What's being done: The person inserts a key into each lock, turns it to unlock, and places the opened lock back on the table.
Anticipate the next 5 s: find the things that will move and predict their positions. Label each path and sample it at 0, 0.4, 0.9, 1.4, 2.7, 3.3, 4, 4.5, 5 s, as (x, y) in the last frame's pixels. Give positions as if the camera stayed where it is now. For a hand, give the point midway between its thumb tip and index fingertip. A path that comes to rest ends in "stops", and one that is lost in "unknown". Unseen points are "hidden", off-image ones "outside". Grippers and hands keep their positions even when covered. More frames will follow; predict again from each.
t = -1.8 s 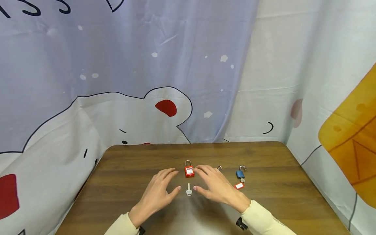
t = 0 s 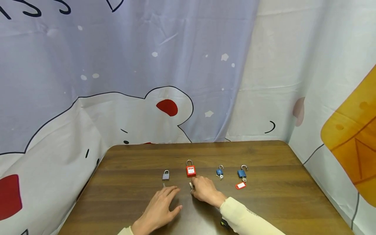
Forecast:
single silver key: (192, 187) (191, 188) (190, 189) (190, 189) (190, 190) (191, 190) (193, 184) (196, 176) (205, 162)
right hand: (192, 188) (194, 188) (195, 190) (196, 190) (194, 191) (193, 190) (193, 185) (196, 175) (205, 163)

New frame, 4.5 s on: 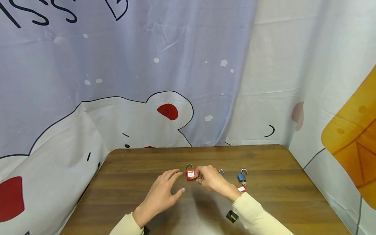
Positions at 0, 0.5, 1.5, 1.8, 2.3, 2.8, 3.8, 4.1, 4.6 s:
single silver key: (196, 178) (204, 165) (217, 165) (216, 167) (215, 170) (212, 169) (211, 170) (214, 167) (221, 165)
left hand: (182, 180) (190, 169) (208, 162) (210, 164) (208, 169) (205, 168) (204, 164) (201, 156) (197, 155)
right hand: (196, 178) (205, 166) (219, 168) (217, 169) (215, 171) (215, 165) (215, 173) (217, 171) (223, 169)

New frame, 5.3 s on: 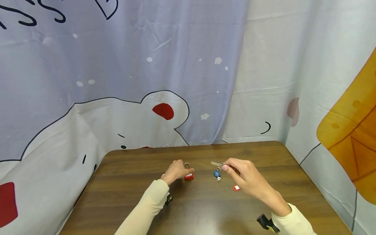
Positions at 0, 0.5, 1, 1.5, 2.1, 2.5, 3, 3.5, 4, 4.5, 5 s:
red padlock: (189, 174) (190, 173) (191, 172) (190, 174) (189, 173) (190, 166) (191, 161) (193, 153) (193, 151) (189, 151) (188, 152)
single silver key: (218, 164) (217, 165) (216, 167) (216, 168) (217, 168) (216, 162) (217, 159) (217, 157) (213, 159) (209, 161) (207, 162)
left hand: (187, 170) (189, 171) (189, 172) (188, 174) (186, 171) (188, 164) (190, 159) (192, 152) (193, 150) (189, 150) (186, 150)
right hand: (220, 169) (219, 169) (218, 171) (218, 172) (219, 172) (219, 167) (220, 165) (219, 163) (216, 165) (211, 168) (209, 169)

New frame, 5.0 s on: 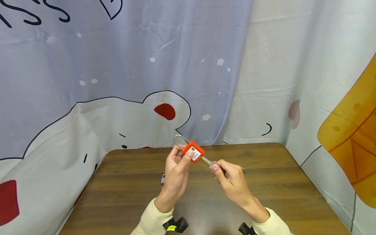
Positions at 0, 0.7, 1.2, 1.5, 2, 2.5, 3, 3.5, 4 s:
red padlock: (193, 151) (194, 153) (194, 155) (198, 157) (200, 160) (203, 162) (204, 164) (202, 167) (205, 177)
single silver key: (209, 162) (208, 164) (208, 165) (209, 167) (210, 169) (212, 170) (212, 173) (210, 180) (207, 189)
left hand: (189, 150) (189, 151) (190, 153) (193, 156) (198, 159) (200, 160) (202, 162) (200, 166) (204, 176)

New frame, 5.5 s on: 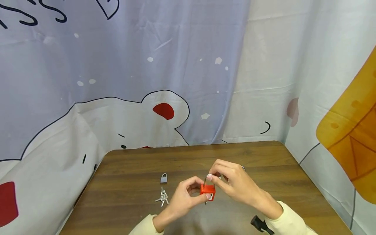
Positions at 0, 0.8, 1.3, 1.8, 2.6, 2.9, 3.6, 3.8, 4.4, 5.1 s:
red padlock: (207, 190) (206, 192) (204, 190) (199, 184) (193, 175) stops
single silver key: (206, 203) (204, 203) (203, 202) (198, 196) (193, 186) stops
left hand: (206, 188) (205, 189) (203, 188) (198, 182) (191, 173) (189, 170) (190, 171) (190, 171) (189, 173) (185, 167)
right hand: (207, 178) (203, 182) (205, 177) (206, 170) (211, 182) (211, 187) (211, 190) stops

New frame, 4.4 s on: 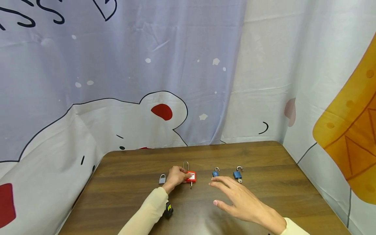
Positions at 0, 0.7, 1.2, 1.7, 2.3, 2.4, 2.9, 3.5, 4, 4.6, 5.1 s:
left hand: (187, 173) (183, 167) (186, 162) (185, 164) (172, 164) unknown
right hand: (209, 191) (209, 191) (210, 185) (209, 176) (196, 164) (193, 164) (175, 167) (164, 181) (162, 190) stops

